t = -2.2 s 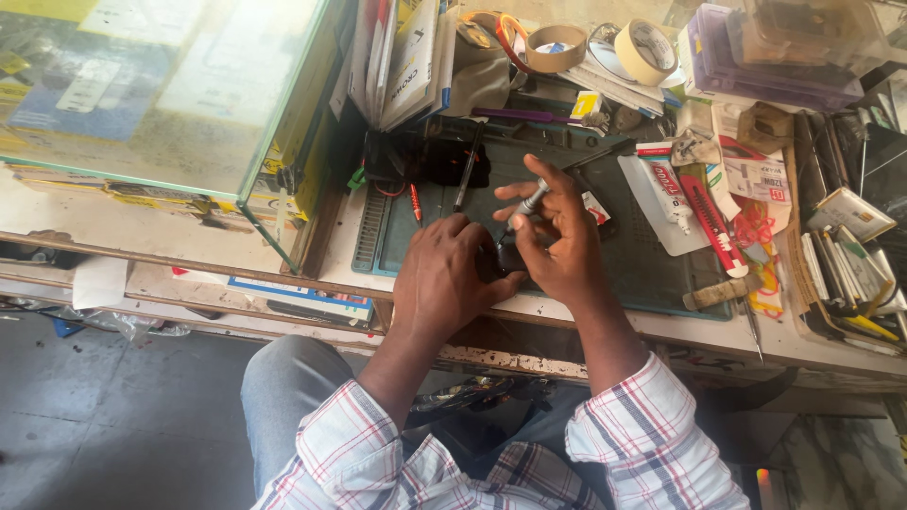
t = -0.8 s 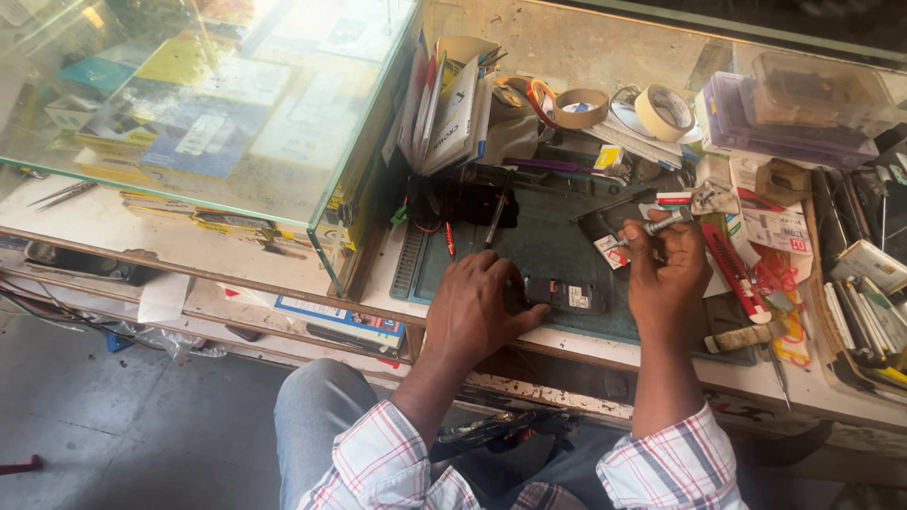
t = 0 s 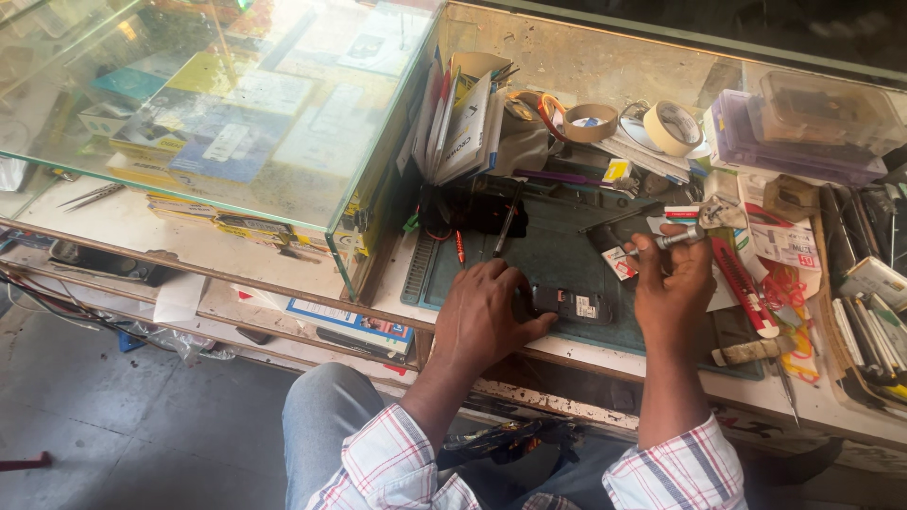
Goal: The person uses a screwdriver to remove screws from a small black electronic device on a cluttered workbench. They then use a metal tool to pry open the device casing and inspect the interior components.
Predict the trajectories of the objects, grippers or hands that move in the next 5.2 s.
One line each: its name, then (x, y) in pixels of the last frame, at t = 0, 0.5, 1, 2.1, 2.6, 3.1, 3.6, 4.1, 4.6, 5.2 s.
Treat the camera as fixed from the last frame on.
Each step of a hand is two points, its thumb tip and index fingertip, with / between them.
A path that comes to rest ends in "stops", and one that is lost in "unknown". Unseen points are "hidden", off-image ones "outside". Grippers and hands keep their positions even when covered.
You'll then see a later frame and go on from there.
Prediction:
silver precision screwdriver: (660, 244) (670, 244) (698, 254) (663, 270) (654, 286) (665, 289) (663, 286) (595, 293) (584, 292) (576, 287)
left hand: (550, 319)/(520, 297) (549, 317)/(518, 301) (551, 316)/(521, 294) (551, 316)/(541, 275) (548, 317)/(545, 274) (548, 319)/(544, 278) (543, 313)/(546, 271) (539, 312)/(541, 267) (541, 313)/(539, 271) (539, 314)/(536, 278)
right hand: (642, 241)/(664, 228) (655, 237)/(673, 235) (681, 247)/(698, 243) (640, 270)/(656, 256) (631, 289)/(652, 274) (638, 289)/(663, 277) (637, 287)/(661, 275) (575, 299)/(613, 260) (561, 300)/(591, 258) (559, 295)/(572, 250)

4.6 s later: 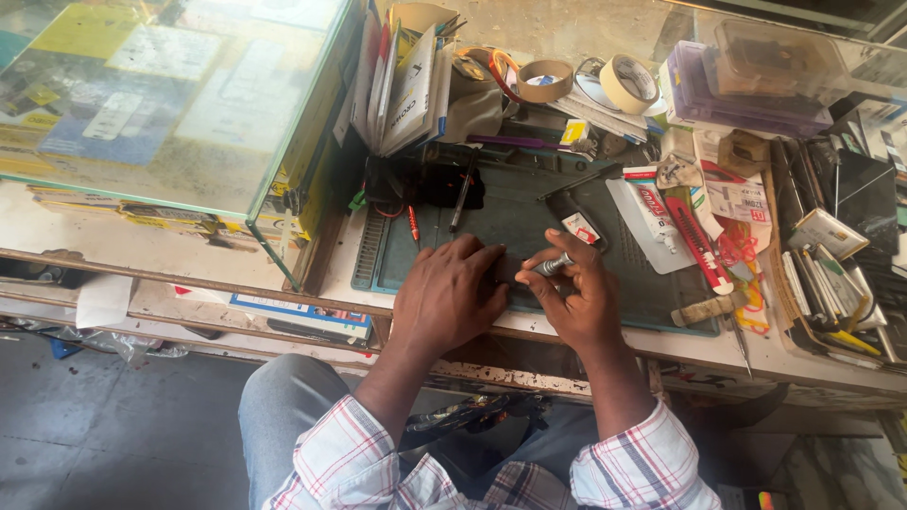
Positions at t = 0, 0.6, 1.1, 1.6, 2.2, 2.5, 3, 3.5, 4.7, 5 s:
silver precision screwdriver: (547, 268) (538, 263) (534, 253) (540, 257) stops
right hand: (523, 276)/(552, 231) (521, 272)/(532, 224) (527, 258)/(531, 217) (539, 265)/(540, 220) (551, 265)/(542, 214) (545, 265)/(543, 212) (548, 269)/(547, 213) (550, 269)/(546, 214) (529, 267)/(554, 215) (529, 267)/(553, 217)

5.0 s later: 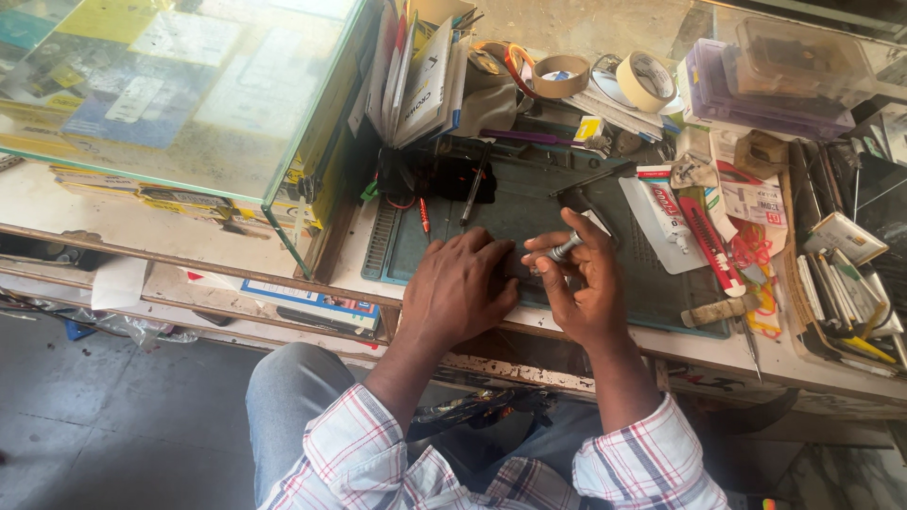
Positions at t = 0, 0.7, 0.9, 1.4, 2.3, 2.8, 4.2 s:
silver precision screwdriver: (556, 254) (552, 258) (557, 254) (552, 255) (562, 251) (694, 258) (667, 279)
right hand: (541, 261)/(567, 212) (543, 269)/(563, 216) (542, 263)/(564, 213) (546, 263)/(566, 213) (561, 257)/(595, 203) (674, 256)/(707, 215) (772, 330)/(788, 314)

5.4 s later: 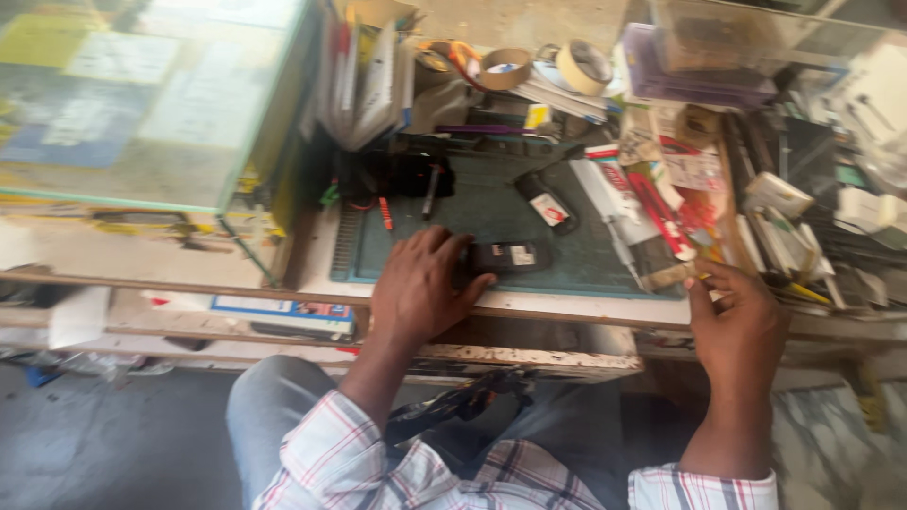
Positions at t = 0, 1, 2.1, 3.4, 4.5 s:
thin metal pry tool: (704, 290) (772, 324) (765, 295) (562, 338) (530, 342)
left hand: (489, 278)/(467, 236) (489, 278)/(468, 237) (488, 278)/(468, 238) (477, 281)/(479, 233) (480, 291)/(484, 247)
right hand: (691, 283)/(704, 264) (755, 332)/(766, 318) (746, 289)/(746, 290) (573, 307)/(559, 287) (496, 308)/(502, 295)

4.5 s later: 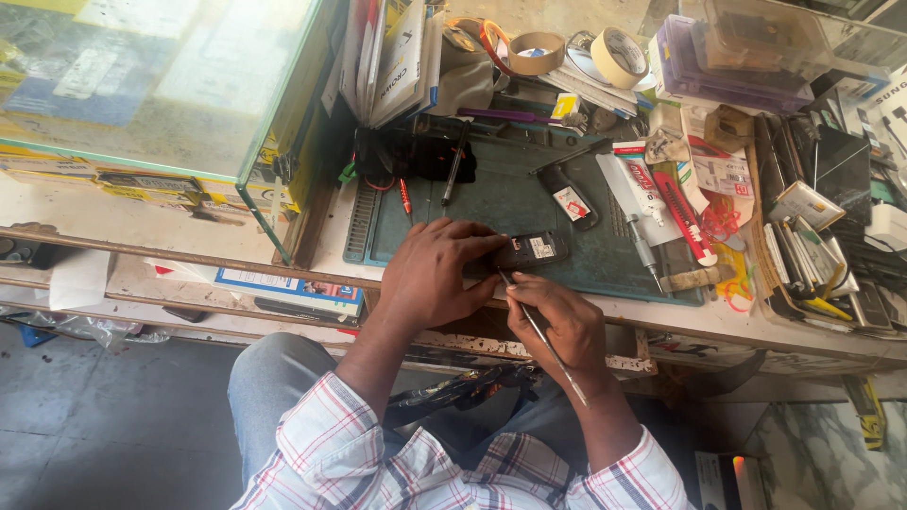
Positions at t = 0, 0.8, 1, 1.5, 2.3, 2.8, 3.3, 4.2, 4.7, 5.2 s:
thin metal pry tool: (543, 337) (534, 345) (542, 346) (548, 335) (660, 238) (667, 228) (693, 227) (578, 330) (584, 327) (587, 322)
right hand: (509, 300)/(517, 287) (509, 304)/(507, 289) (512, 304)/(510, 288) (510, 299)/(515, 287) (606, 218)/(610, 214) (613, 211)/(616, 214) (629, 206)/(628, 210) (528, 287)/(539, 287) stops

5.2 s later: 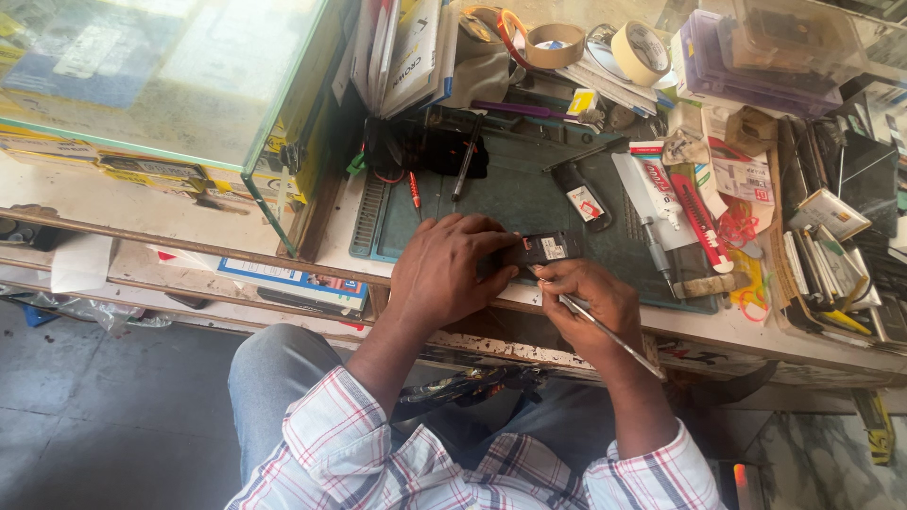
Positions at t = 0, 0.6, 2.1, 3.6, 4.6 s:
thin metal pry tool: (598, 324) (586, 336) (589, 337) (606, 304) (645, 320)
small black mobile phone: (533, 251) (532, 251) (531, 250) (532, 247) (521, 231)
left hand: (510, 270)/(512, 240) (510, 268)/(511, 241) (510, 271)/(511, 241) (512, 270)/(506, 235) (505, 243)/(506, 213)
right hand: (539, 285)/(554, 287) (539, 293)/(543, 290) (535, 287)/(544, 286) (546, 276)/(553, 275) (598, 282)/(593, 279)

